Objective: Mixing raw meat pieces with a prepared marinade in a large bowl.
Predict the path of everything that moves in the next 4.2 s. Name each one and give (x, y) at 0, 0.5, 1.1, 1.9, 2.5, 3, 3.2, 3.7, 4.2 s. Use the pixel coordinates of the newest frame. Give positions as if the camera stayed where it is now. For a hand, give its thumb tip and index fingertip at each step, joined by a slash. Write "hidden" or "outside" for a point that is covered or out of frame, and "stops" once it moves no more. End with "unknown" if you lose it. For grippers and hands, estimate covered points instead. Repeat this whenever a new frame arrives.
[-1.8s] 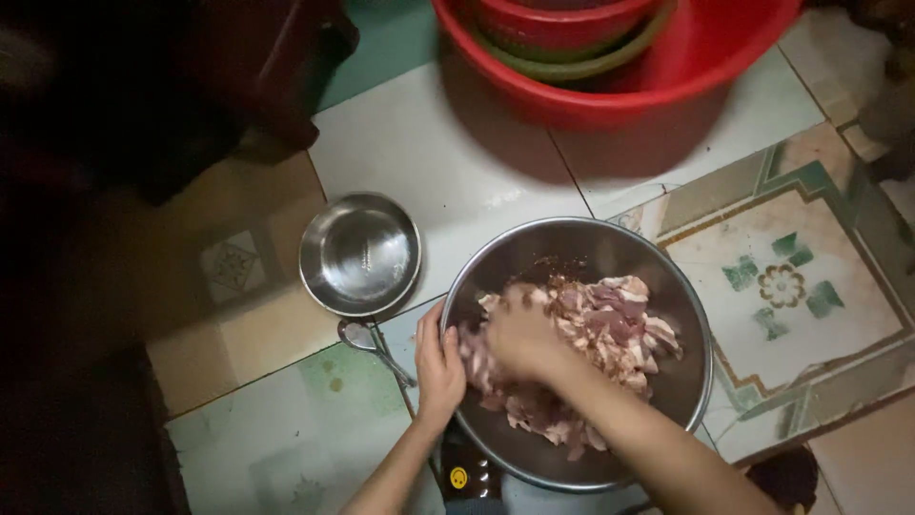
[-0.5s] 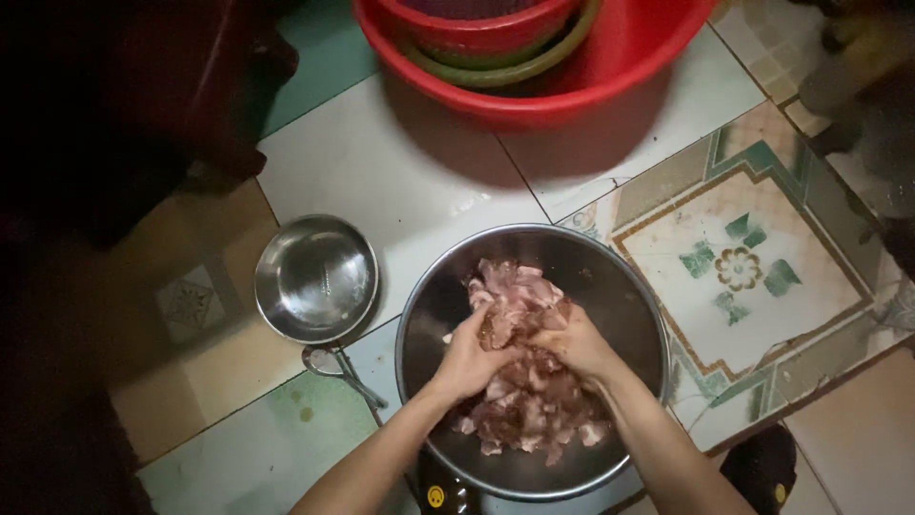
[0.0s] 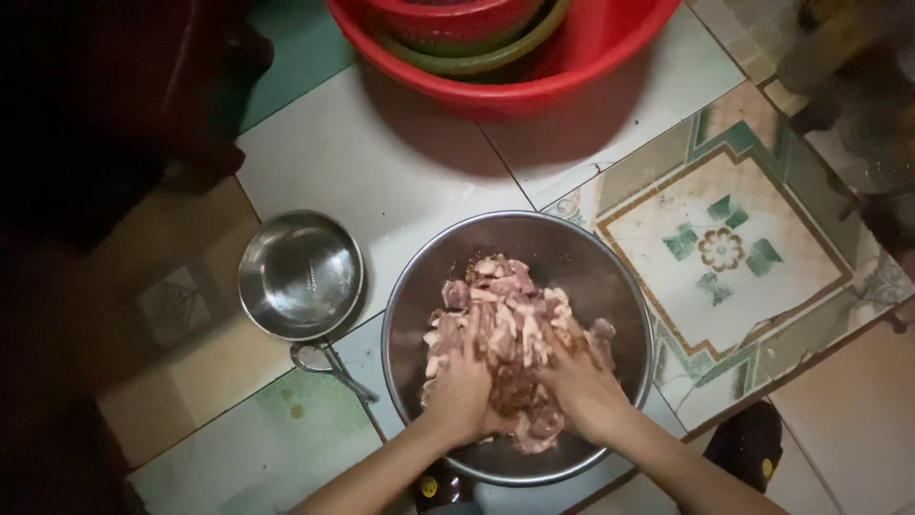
pile of raw meat pieces: (515, 348) (507, 324) (514, 342) (504, 340) (513, 343) (517, 336) (512, 338) (509, 343) (506, 312)
left hand: (510, 431)/(472, 369) (499, 337)/(486, 337) (517, 314)/(509, 272) (512, 377)/(510, 345) (500, 348)/(465, 281) (498, 312)/(494, 297) (490, 325)/(482, 342) (512, 374)/(512, 341) (484, 322)/(472, 284)
right hand: (555, 423)/(540, 381) (524, 352)/(519, 309) (504, 294)/(498, 270) (510, 355)/(501, 331) (542, 323)/(548, 284) (531, 309)/(527, 297) (528, 327)/(522, 306) (523, 353)/(523, 321) (523, 299)/(533, 266)

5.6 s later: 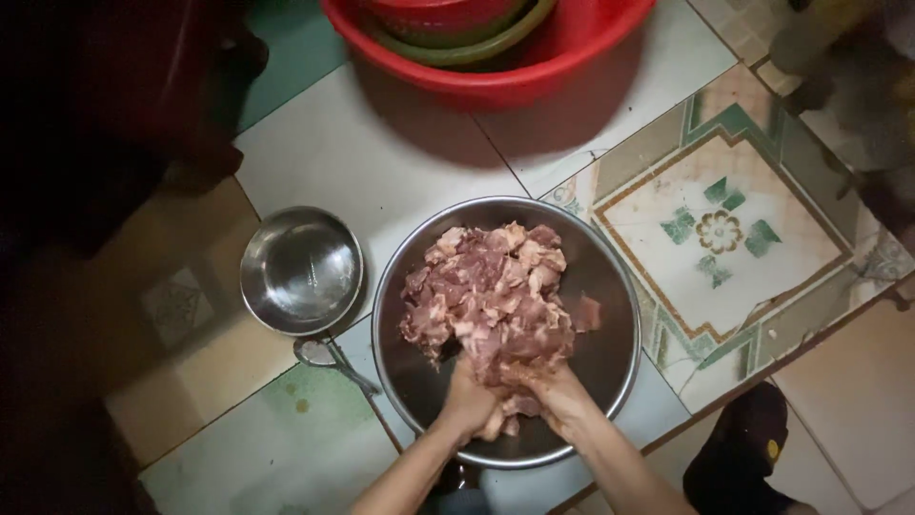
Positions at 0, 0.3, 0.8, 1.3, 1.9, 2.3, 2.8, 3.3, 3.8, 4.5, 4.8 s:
pile of raw meat pieces: (493, 308) (487, 303) (492, 284) (489, 300) (500, 339) (488, 335) (485, 334) (491, 304) (491, 319) (481, 295) (486, 309)
left hand: (514, 385)/(517, 362) (477, 360)/(456, 350) (470, 321)/(436, 274) (477, 342)/(475, 311) (497, 311)/(441, 238) (462, 290)/(458, 287) (495, 359)/(473, 322) (472, 335)/(459, 328) (503, 384)/(486, 342) (461, 316)/(417, 282) (511, 383)/(496, 354)
right hand: (510, 369)/(509, 356) (489, 383)/(520, 393) (520, 277)/(523, 234) (485, 336)/(484, 313) (474, 280)/(476, 238) (479, 308)/(489, 277) (496, 332)/(501, 334) (504, 322)/(508, 320) (505, 358)/(502, 359) (517, 287)/(521, 225) (506, 357)/(506, 349)

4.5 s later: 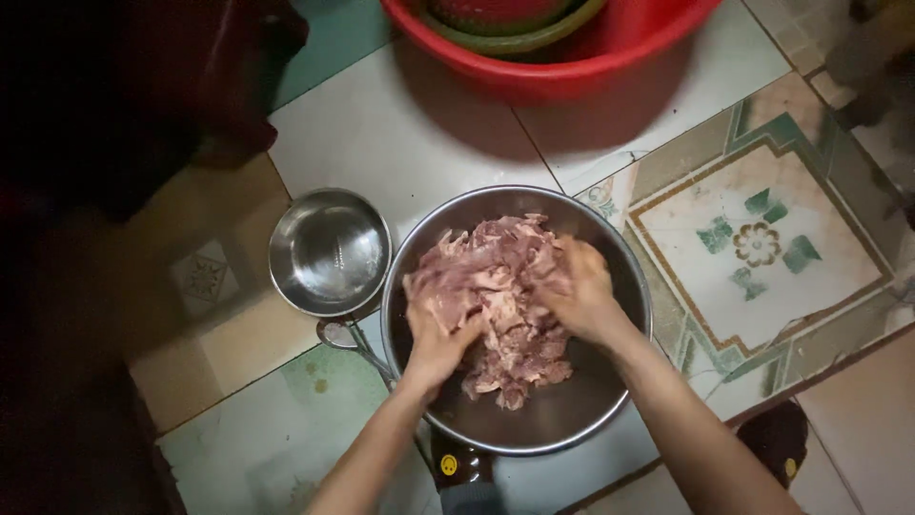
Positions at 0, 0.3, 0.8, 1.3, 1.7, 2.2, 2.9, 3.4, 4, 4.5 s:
pile of raw meat pieces: (500, 300) (502, 314) (501, 301) (489, 298) (505, 320) (509, 325) (489, 322) (480, 303) (481, 306) (464, 301)
left hand: (479, 320)/(437, 282) (524, 391)/(509, 359) (474, 360)/(463, 330) (432, 300)/(447, 261) (491, 337)/(415, 294) (477, 328)/(475, 329) (491, 353)/(493, 321) (456, 324)/(445, 283) (476, 349)/(467, 345) (447, 356)/(426, 341)
right hand: (538, 295)/(547, 233) (520, 363)/(520, 355) (523, 386)/(538, 349) (501, 367)/(495, 334) (493, 258)/(494, 222) (498, 297)/(490, 295) (489, 321)/(482, 297) (480, 263)/(489, 252) (498, 335)/(501, 302) (517, 287)/(536, 253)

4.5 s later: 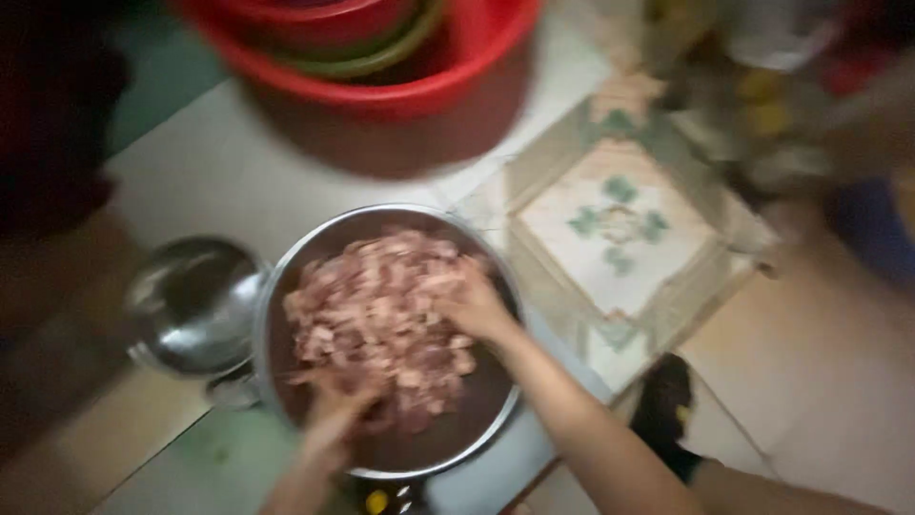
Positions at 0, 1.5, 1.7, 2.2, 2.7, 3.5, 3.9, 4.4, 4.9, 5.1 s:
pile of raw meat pieces: (383, 323) (411, 330) (402, 319) (421, 344) (419, 346) (432, 358) (415, 366) (429, 356) (422, 356) (427, 369)
left hand: (377, 383)/(354, 372) (429, 376)/(427, 361) (411, 380)/(408, 375) (441, 361)/(384, 307) (418, 407)/(410, 396) (383, 337)/(373, 334) (421, 378)/(332, 376) (392, 343)/(393, 323) (427, 371)/(353, 345) (421, 367)/(385, 320)
right hand: (431, 298)/(444, 260) (462, 349)/(452, 330) (464, 349)/(461, 361) (431, 312)/(424, 302) (461, 369)/(470, 359) (438, 329)/(441, 338) (377, 303)/(371, 276) (400, 324)/(401, 338) (413, 324)/(428, 316) (412, 364)/(398, 329)

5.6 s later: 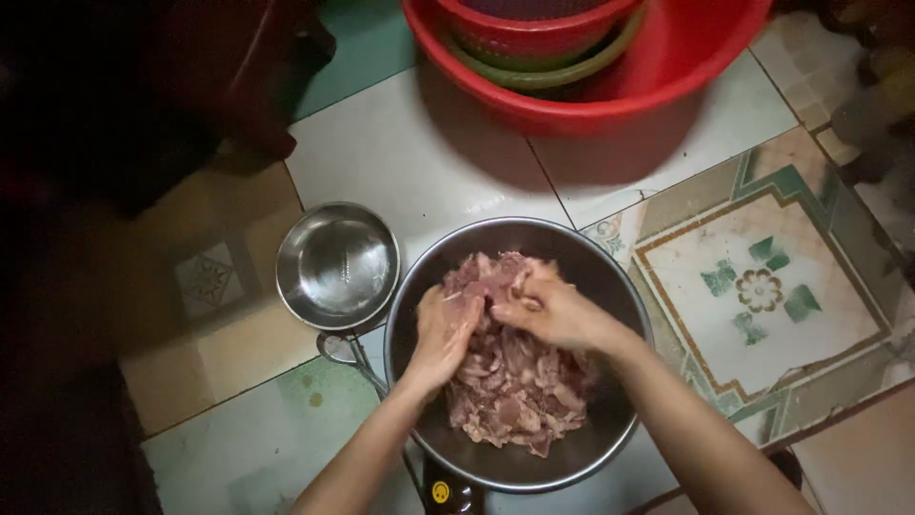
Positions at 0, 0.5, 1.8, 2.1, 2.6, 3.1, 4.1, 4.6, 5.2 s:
pile of raw meat pieces: (512, 352) (517, 350) (503, 327) (489, 320) (504, 317) (500, 308) (508, 365) (496, 342) (493, 346)
left hand: (480, 309)/(463, 292) (520, 379)/(520, 351) (506, 366)/(500, 363) (457, 329)/(449, 312) (515, 381)/(512, 367) (490, 360)/(469, 335) (487, 343)/(485, 312) (480, 363)/(421, 316) (467, 371)/(456, 348)
right hand: (496, 316)/(505, 311) (528, 380)/(523, 355) (523, 345)/(513, 338) (527, 316)/(532, 291) (518, 369)/(516, 361) (509, 354)/(517, 302) (509, 342)/(507, 347) (523, 291)/(550, 268) (507, 336)/(514, 312)

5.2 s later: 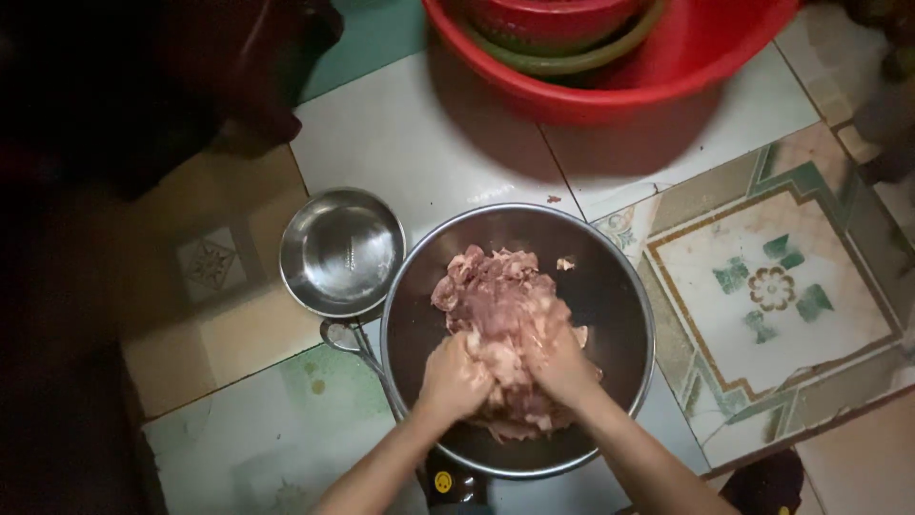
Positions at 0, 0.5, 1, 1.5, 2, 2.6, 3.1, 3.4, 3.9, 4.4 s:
pile of raw meat pieces: (508, 336) (507, 337) (501, 322) (499, 324) (507, 325) (502, 325) (506, 329) (490, 340) (508, 351) (501, 324)
left hand: (480, 360)/(469, 336) (516, 378)/(496, 354) (508, 379)/(509, 354) (510, 375)/(487, 354) (509, 371)/(508, 345) (483, 325)/(432, 271) (482, 320)/(483, 297) (468, 395)/(433, 327) (488, 331)/(467, 294) (481, 309)/(431, 284)
right hand: (523, 326)/(531, 302) (533, 349)/(561, 329) (533, 326)/(541, 307) (544, 343)/(535, 344) (528, 363)/(543, 336) (522, 272)/(527, 252) (517, 340)/(529, 320) (544, 366)/(526, 322) (486, 337)/(478, 287) (508, 291)/(511, 242)

